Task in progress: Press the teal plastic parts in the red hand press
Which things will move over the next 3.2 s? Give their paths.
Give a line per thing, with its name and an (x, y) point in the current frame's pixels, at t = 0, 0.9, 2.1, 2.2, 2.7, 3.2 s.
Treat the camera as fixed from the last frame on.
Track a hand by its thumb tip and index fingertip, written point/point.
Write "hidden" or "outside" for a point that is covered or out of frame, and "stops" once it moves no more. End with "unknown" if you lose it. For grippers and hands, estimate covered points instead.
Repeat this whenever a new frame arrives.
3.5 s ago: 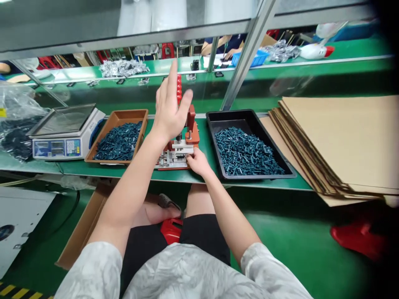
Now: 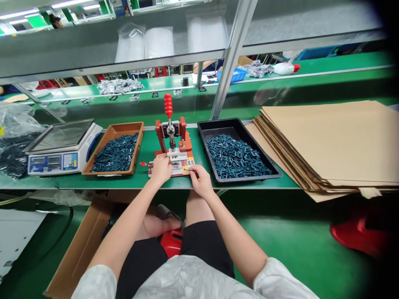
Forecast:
left hand: (170, 162)/(172, 164) (174, 169)/(175, 162) (174, 168)/(176, 165) (174, 168)/(176, 165) (173, 169)/(175, 165) (170, 155)/(168, 148)
right hand: (191, 171)/(189, 171) (178, 164)/(174, 162) (178, 164)/(173, 161) (179, 164)/(174, 161) (179, 163)/(174, 161) (182, 162)/(178, 159)

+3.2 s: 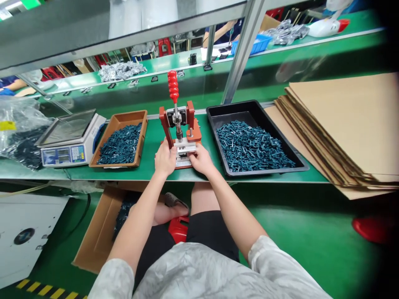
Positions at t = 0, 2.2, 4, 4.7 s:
left hand: (176, 146)/(173, 139) (151, 157)/(147, 149) (124, 149)/(124, 149) (126, 148)/(123, 146)
right hand: (188, 153)/(184, 150) (186, 154)/(186, 157) (239, 151)/(234, 149) (248, 153)/(243, 142)

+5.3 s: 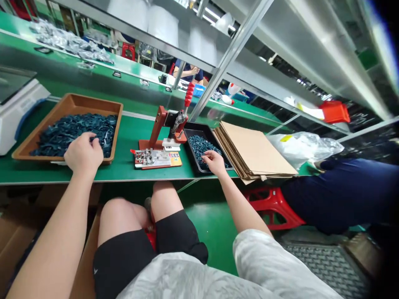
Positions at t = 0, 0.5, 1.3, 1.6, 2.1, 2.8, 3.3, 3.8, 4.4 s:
large red ribbed press lever: (189, 94) (189, 94) (189, 94) (189, 94) (189, 94) (189, 94) (189, 94) (200, 124) (188, 92)
small teal plastic part: (204, 158) (188, 160) (180, 156) (176, 155) hidden hidden hidden hidden hidden
left hand: (95, 141)/(93, 137) (99, 140)/(97, 136) (163, 153)/(161, 154) (163, 155)/(161, 153) (163, 160)/(161, 156) (141, 140)/(138, 135) (147, 131)/(148, 126) (212, 121)/(208, 116) (161, 135)/(155, 123)
right hand: (201, 156)/(203, 155) (188, 160)/(185, 159) (180, 156)/(178, 157) (178, 156)/(175, 155) (166, 155)/(162, 151) (168, 155)/(163, 153) stops

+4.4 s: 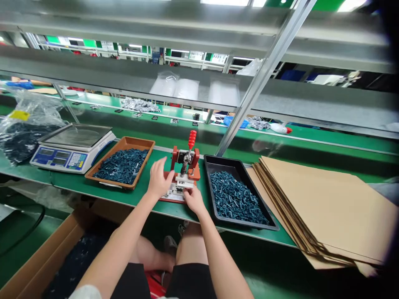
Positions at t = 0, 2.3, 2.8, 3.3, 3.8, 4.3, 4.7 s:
small teal plastic part: hidden (205, 198) (193, 196) (194, 193) (189, 188) hidden hidden
left hand: (174, 169)/(171, 158) (126, 170)/(119, 170) (158, 188)/(157, 187) (178, 185)/(179, 183) (179, 191)/(180, 185) (179, 192)/(180, 186) (156, 168)/(157, 163)
right hand: (184, 189)/(182, 187) (205, 200)/(202, 199) (195, 196)/(191, 193) (194, 195)/(192, 194) (188, 190)/(186, 190) (182, 187)/(179, 182) (182, 187)/(180, 182)

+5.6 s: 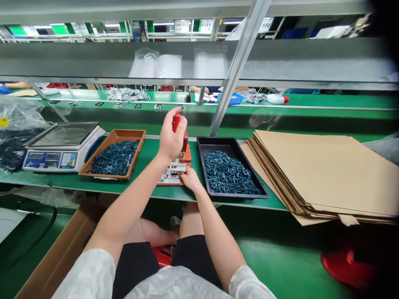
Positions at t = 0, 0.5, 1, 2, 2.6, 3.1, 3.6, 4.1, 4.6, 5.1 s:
large red ribbed press lever: (177, 124) (178, 143) (175, 116) (175, 121) stops
small teal plastic part: hidden hidden hidden hidden hidden hidden hidden hidden (122, 163) (145, 172)
small teal plastic part: hidden hidden hidden hidden hidden hidden (199, 178) (183, 174) (185, 176) (181, 181)
left hand: (179, 122)/(179, 115) (181, 145)/(182, 136) (177, 110)/(184, 115) (148, 184)/(141, 177) (96, 231)/(96, 229) (127, 169)/(128, 165) (126, 170)/(128, 167) (123, 167)/(126, 164) (118, 165)/(122, 161) (141, 170)/(146, 168)

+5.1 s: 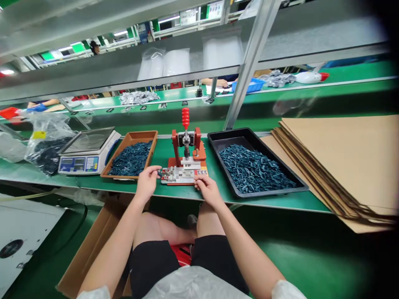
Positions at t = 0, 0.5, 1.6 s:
small teal plastic part: (160, 172) (187, 179) hidden
left hand: (156, 171)/(160, 168) (185, 179)/(188, 179) (186, 177)/(186, 172)
right hand: (196, 180)/(195, 180) (194, 181)/(191, 182) (194, 172)/(191, 170)

